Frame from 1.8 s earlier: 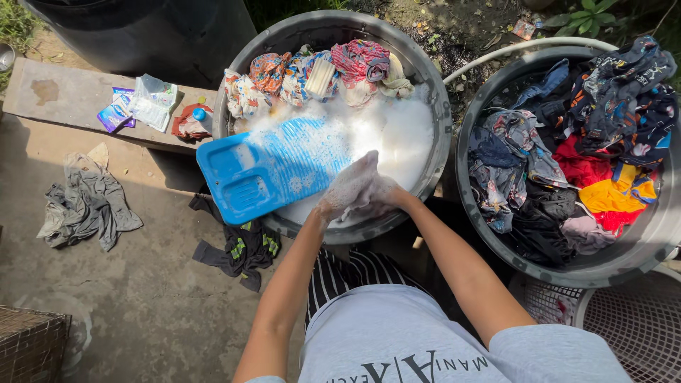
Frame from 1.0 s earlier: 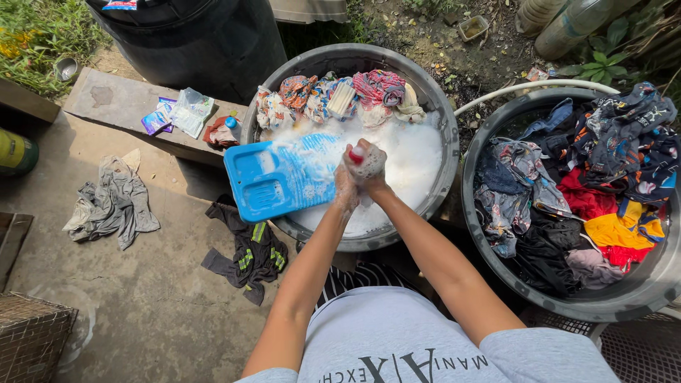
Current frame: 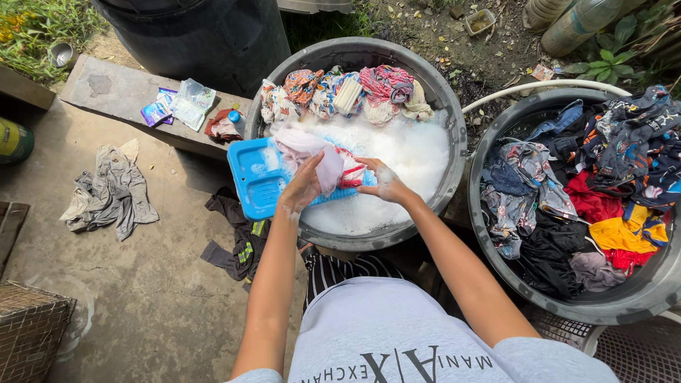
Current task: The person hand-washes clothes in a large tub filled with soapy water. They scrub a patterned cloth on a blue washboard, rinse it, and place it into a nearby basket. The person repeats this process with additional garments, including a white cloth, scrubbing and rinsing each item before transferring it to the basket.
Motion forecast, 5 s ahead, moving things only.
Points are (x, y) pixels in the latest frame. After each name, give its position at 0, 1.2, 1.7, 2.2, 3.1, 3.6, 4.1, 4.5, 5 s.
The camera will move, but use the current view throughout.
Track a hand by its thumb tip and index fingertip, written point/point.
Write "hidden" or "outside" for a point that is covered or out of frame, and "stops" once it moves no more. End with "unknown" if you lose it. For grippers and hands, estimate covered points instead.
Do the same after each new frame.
pale pink garment with red trim: (320, 160) (355, 149) (341, 159) (343, 164) (327, 164) (339, 167) (346, 152) (340, 156) (335, 151)
left hand: (317, 150)/(329, 148) (350, 144)/(350, 133) (317, 133)/(332, 123) (338, 150)/(351, 152) (322, 160)/(332, 157) (326, 138)/(347, 147) (333, 141)/(347, 152) (335, 140)/(345, 149) (319, 139)/(333, 142)
right hand: (358, 187)/(358, 158) (365, 139)/(371, 123) (362, 179)/(356, 166) (331, 151)/(338, 153) (333, 194)/(341, 162) (313, 148)/(324, 144) (339, 134)/(350, 140) (363, 124)/(356, 139) (334, 187)/(353, 158)

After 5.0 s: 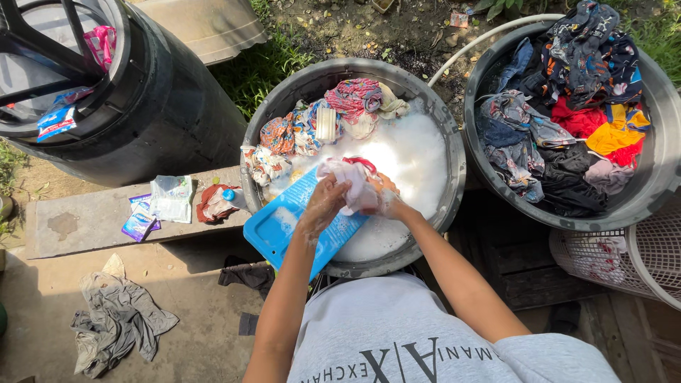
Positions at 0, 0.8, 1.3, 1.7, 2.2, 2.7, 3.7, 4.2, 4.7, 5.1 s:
pale pink garment with red trim: (353, 181) (356, 193) (366, 185) (344, 194) (363, 186) (375, 187) (385, 198) (383, 170) (344, 178) (338, 166)
left hand: (343, 180)/(352, 175) (341, 172)/(361, 173) (354, 167)/(365, 172) (353, 185)/(364, 187) (349, 172)/(366, 171) (357, 161)/(368, 172) (400, 220)/(402, 218) (352, 165)/(363, 168) (318, 180)/(345, 170) (329, 153)/(304, 143)
right hand: (364, 212)/(366, 178) (343, 180)/(352, 177) (373, 146)/(371, 159) (368, 214)/(365, 173) (336, 198)/(344, 187) (384, 185)/(386, 177) (398, 218)/(393, 209) (399, 158)/(400, 155) (348, 167)/(345, 157) (365, 187)/(372, 162)

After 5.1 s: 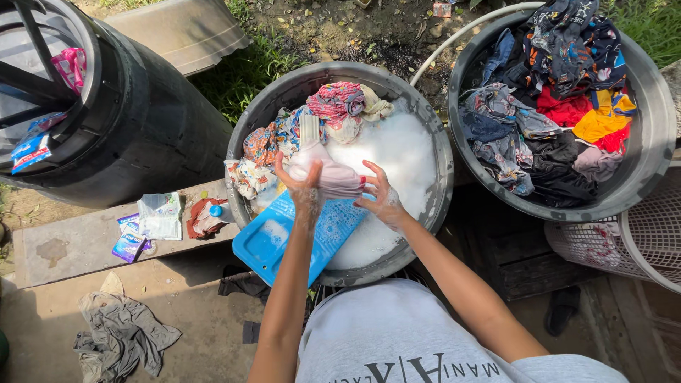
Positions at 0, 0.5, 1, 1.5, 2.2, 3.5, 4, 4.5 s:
pale pink garment with red trim: (328, 176) (339, 178) (340, 188) (328, 200) (357, 197) outside (648, 223) hidden
left hand: (317, 164)/(291, 155) (347, 172)/(342, 171) (334, 162)/(342, 163) (349, 195)/(342, 195) (372, 183)/(367, 180) (621, 230)/(635, 224) (499, 216)/(508, 206) (374, 220)/(378, 212)
right hand: (356, 195)/(362, 168) (353, 160)/(349, 162) (327, 187)/(337, 182) (319, 231)/(319, 233) (353, 222)/(356, 229) outside (500, 190)/(495, 191) (398, 219)/(397, 213)

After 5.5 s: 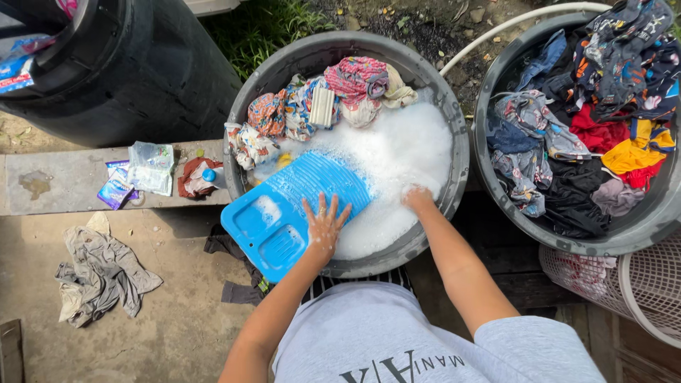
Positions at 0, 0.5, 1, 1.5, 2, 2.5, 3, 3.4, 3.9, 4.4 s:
cream garment with red print: hidden hidden hidden (372, 173) (380, 95) outside (360, 121) (350, 161) (353, 194) (347, 184)
left hand: (335, 232)/(350, 205) (321, 237)/(348, 209) (324, 244)/(346, 225) (330, 241)/(348, 222) (350, 171)/(344, 146) (359, 120)/(348, 96) (328, 116)/(336, 114) (329, 185)/(331, 175) (342, 189)/(338, 177) (317, 195)/(312, 191)
right hand: (389, 200)/(401, 185) (384, 173)/(393, 161) (356, 140)/(365, 132) (363, 172)/(364, 165) (409, 70)/(392, 53) outside (370, 124)/(369, 115) (353, 176)/(347, 144) (357, 198)/(354, 167) (404, 160)/(407, 156)

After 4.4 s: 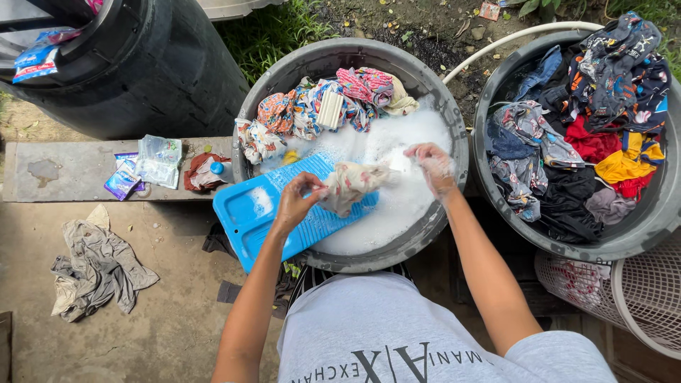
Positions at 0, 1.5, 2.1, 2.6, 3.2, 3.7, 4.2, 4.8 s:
cream garment with red print: (354, 184) (365, 122) (346, 116) (322, 171) (295, 181) (331, 111) (324, 175) (320, 173)
white ribbed scrub brush: (330, 110) (330, 110) (330, 110) (330, 110) (330, 110) (330, 110) (330, 110) (345, 121)
left hand: (326, 193)/(321, 188) (365, 133)/(352, 71) (305, 111)/(315, 72) (285, 165)/(270, 150) (240, 181)/(236, 165) (222, 137)/(230, 115) (291, 219)/(280, 217) (290, 219)/(286, 220)
right hand: (409, 164)/(413, 161) (367, 181)/(357, 151) (363, 175)/(363, 161) (395, 170)/(396, 160) (382, 158)/(383, 157) (461, 95)/(460, 92) (353, 131)/(348, 111) (330, 134)/(337, 107)

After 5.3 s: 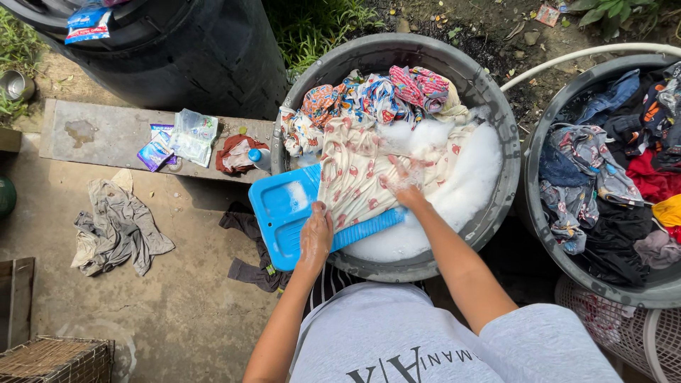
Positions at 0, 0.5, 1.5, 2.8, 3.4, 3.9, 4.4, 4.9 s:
cream garment with red print: (367, 176) (380, 178) (369, 172) (364, 178) (379, 169) (384, 173) (380, 169) (366, 175)
white ribbed scrub brush: (404, 173) (428, 232) (347, 167) (424, 182) (415, 176) (360, 204) (368, 196) (458, 177)
left hand: (328, 212)/(322, 205) (340, 217)/(334, 202) (323, 227)/(317, 222) (320, 222)/(311, 231) (352, 188)/(353, 180) (340, 205)/(335, 202) (337, 207)/(334, 199) (387, 202)/(398, 171)
right hand: (378, 179)/(386, 156) (427, 225)/(421, 229) (322, 189)/(321, 167) (410, 180)/(417, 166) (396, 174)/(405, 159) (356, 204)/(360, 185) (358, 208)/(359, 188) (449, 173)/(459, 163)

